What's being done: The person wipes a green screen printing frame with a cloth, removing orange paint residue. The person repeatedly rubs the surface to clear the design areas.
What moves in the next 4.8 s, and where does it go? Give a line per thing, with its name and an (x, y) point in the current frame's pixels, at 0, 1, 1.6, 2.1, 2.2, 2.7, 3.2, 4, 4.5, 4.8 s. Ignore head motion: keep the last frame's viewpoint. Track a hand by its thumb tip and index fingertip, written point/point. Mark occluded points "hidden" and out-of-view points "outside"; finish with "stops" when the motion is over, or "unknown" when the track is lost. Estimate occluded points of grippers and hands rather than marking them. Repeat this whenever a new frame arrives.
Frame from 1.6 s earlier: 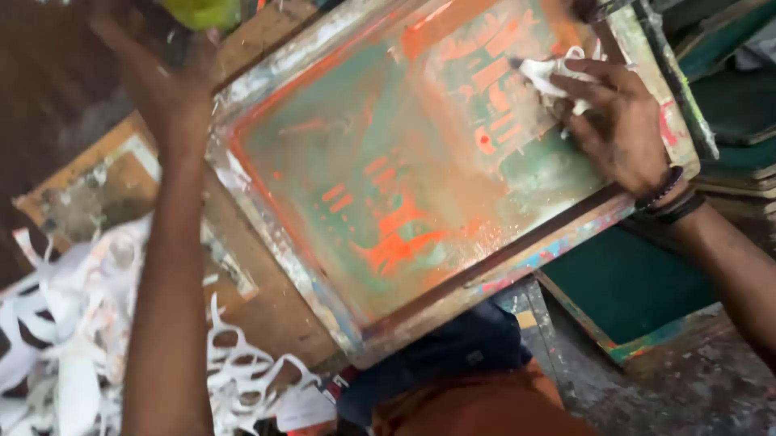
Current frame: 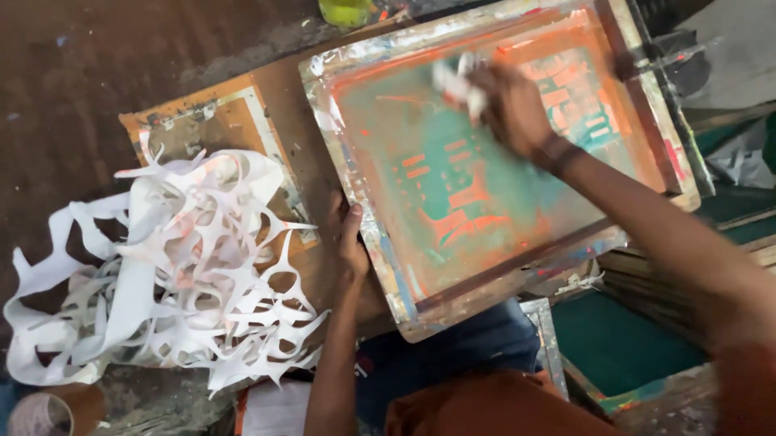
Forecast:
small white cloth stained orange: (458, 85) (401, 210) (354, 94) (453, 65) (390, 86) (568, 39) (560, 32) (412, 69) (428, 71) (341, 86)
green screen printing frame with wooden border: (497, 157) (498, 158) (503, 167) (503, 169) (499, 165) (497, 170) (491, 166) (504, 162) (504, 166) (514, 161)
right hand: (480, 122)/(464, 92) (423, 217)/(395, 192) (378, 107)/(365, 82) (456, 86)/(450, 58) (408, 95)/(395, 71) (544, 77)/(556, 46) (550, 75)/(542, 41) (430, 88)/(417, 63) (440, 88)/(426, 65) (361, 115)/(345, 94)

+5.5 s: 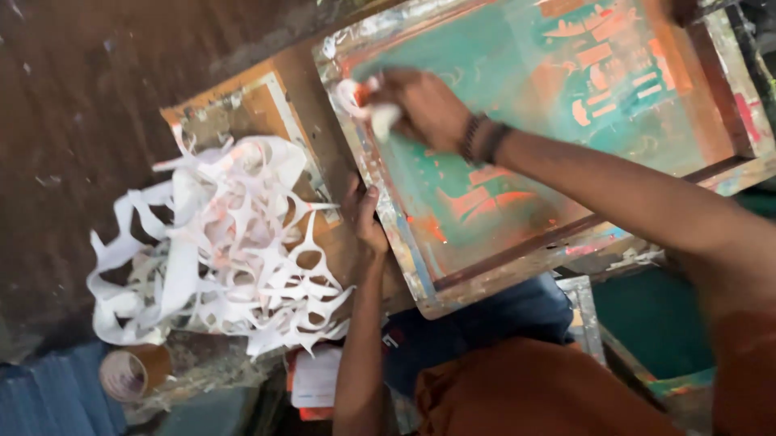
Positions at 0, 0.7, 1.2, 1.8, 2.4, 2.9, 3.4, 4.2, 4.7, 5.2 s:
small white cloth stained orange: (366, 103) (381, 125) (608, 198) (512, 173) (523, 233) (422, 212) (434, 234) (387, 154) (371, 116) (363, 96)
green screen printing frame with wooden border: (540, 127) (530, 131) (520, 140) (513, 140) (514, 141) (513, 133) (529, 121) (523, 124) (532, 125) (548, 128)
right hand: (397, 124)/(372, 104) (411, 154)/(386, 134) (640, 194)/(602, 205) (545, 179)/(518, 175) (551, 246)/(512, 249) (441, 216)/(412, 209) (461, 237)/(427, 225) (409, 173)/(388, 152) (390, 123)/(367, 107) (373, 93)/(353, 80)

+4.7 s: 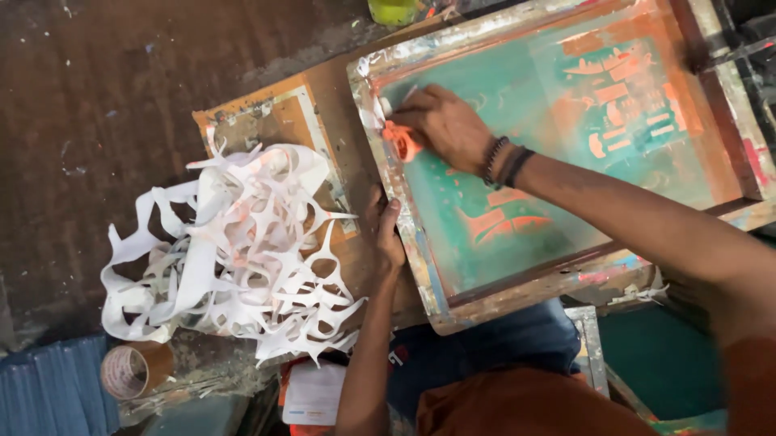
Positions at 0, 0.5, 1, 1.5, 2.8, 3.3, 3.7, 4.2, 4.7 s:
small white cloth stained orange: (401, 136) (395, 116) (428, 105) (542, 56) (581, 60) (589, 42) (568, 45) (493, 93) (545, 50)
green screen printing frame with wooden border: (558, 155) (572, 159) (577, 164) (570, 166) (549, 162) (538, 167) (531, 166) (536, 164) (545, 166)
right hand: (419, 144)/(398, 126) (405, 114)/(386, 100) (447, 105)/(437, 88) (553, 63)/(548, 47) (599, 66)/(593, 53) (597, 56)/(586, 46) (587, 65)/(575, 52) (529, 103)/(514, 85) (566, 76)/(556, 51)

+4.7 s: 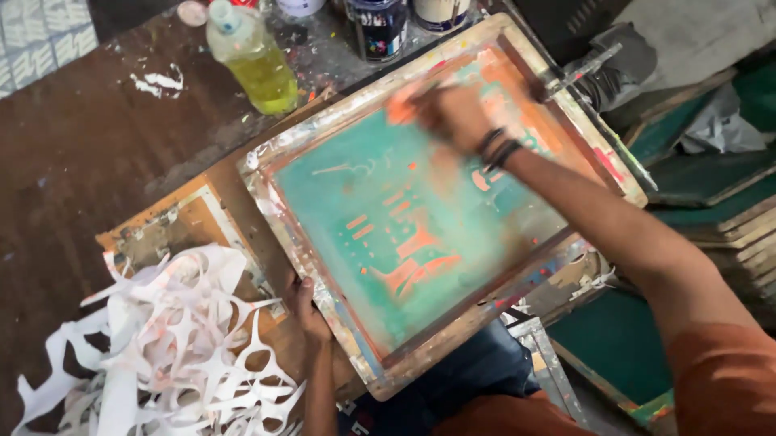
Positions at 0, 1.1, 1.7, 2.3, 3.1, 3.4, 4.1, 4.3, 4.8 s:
small white cloth stained orange: (406, 105) (460, 64) (439, 75) (471, 57) (487, 99) (475, 68) (485, 151) (477, 110) (470, 122)
right hand: (431, 123)/(416, 105) (470, 79)/(463, 69) (451, 87)/(437, 72) (479, 73)/(467, 61) (492, 95)/(491, 85) (483, 78)/(485, 75) (494, 139)/(479, 139) (489, 102)/(474, 93) (494, 144)/(475, 128)

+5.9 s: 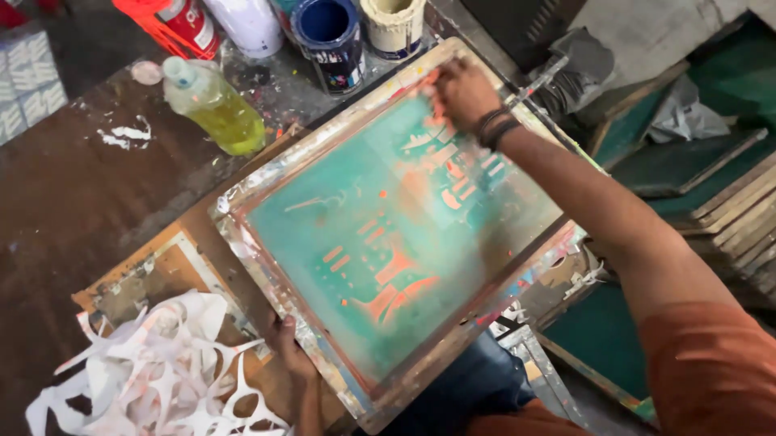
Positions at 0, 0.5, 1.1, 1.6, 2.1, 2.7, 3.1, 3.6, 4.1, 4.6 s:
small white cloth stained orange: (436, 94) (442, 91) (437, 98) (483, 160) (468, 129) (498, 157) (449, 279) (530, 186) (489, 143) (485, 147)
green screen printing frame with wooden border: (406, 230) (410, 231) (400, 231) (398, 235) (396, 222) (395, 216) (392, 207) (384, 209) (393, 217) (394, 218)
left hand: (287, 320)/(286, 299) (288, 318)/(287, 296) (285, 320)/(284, 299) (285, 322)/(283, 296) (280, 320)/(280, 294) (285, 323)/(277, 303) (287, 315)/(281, 295) (283, 315)/(279, 295) (283, 322)/(279, 305) (297, 323)/(281, 314)
right hand: (437, 102)/(428, 89) (434, 93)/(437, 82) (444, 111)/(439, 101) (498, 189)/(487, 160) (486, 156)/(481, 134) (520, 162)/(503, 155) (468, 274)/(454, 262) (556, 202)/(539, 187) (508, 153)/(501, 144) (498, 157)/(479, 140)

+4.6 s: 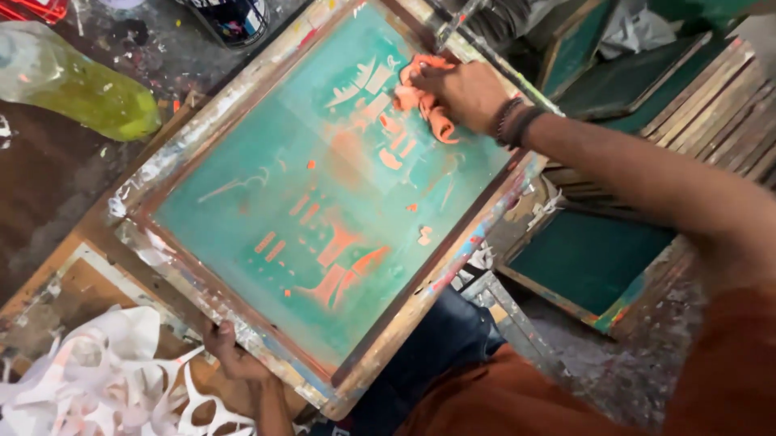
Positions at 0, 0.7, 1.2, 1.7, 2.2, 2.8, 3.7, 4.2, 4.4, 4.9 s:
small white cloth stained orange: (424, 92) (459, 124) (428, 107) (372, 23) (382, 34) (488, 136) (425, 71) (353, 92) (336, 151) (491, 154)
green screen printing frame with wooden border: (335, 189) (346, 192) (342, 198) (343, 194) (343, 196) (341, 196) (343, 190) (344, 189) (352, 194) (342, 193)
left hand: (244, 326)/(223, 320) (235, 330)/(225, 307) (227, 333)/(223, 301) (248, 330)/(220, 320) (226, 326)/(225, 296) (232, 323)/(227, 294) (235, 325)/(226, 298) stops
right hand: (440, 102)/(417, 84) (483, 129)/(456, 115) (437, 134)/(439, 115) (376, 50)/(378, 26) (393, 64)/(394, 57) (503, 153)/(504, 145) (442, 92)/(423, 78) (377, 111)/(350, 98) (360, 160)/(345, 150) (517, 166)/(494, 155)

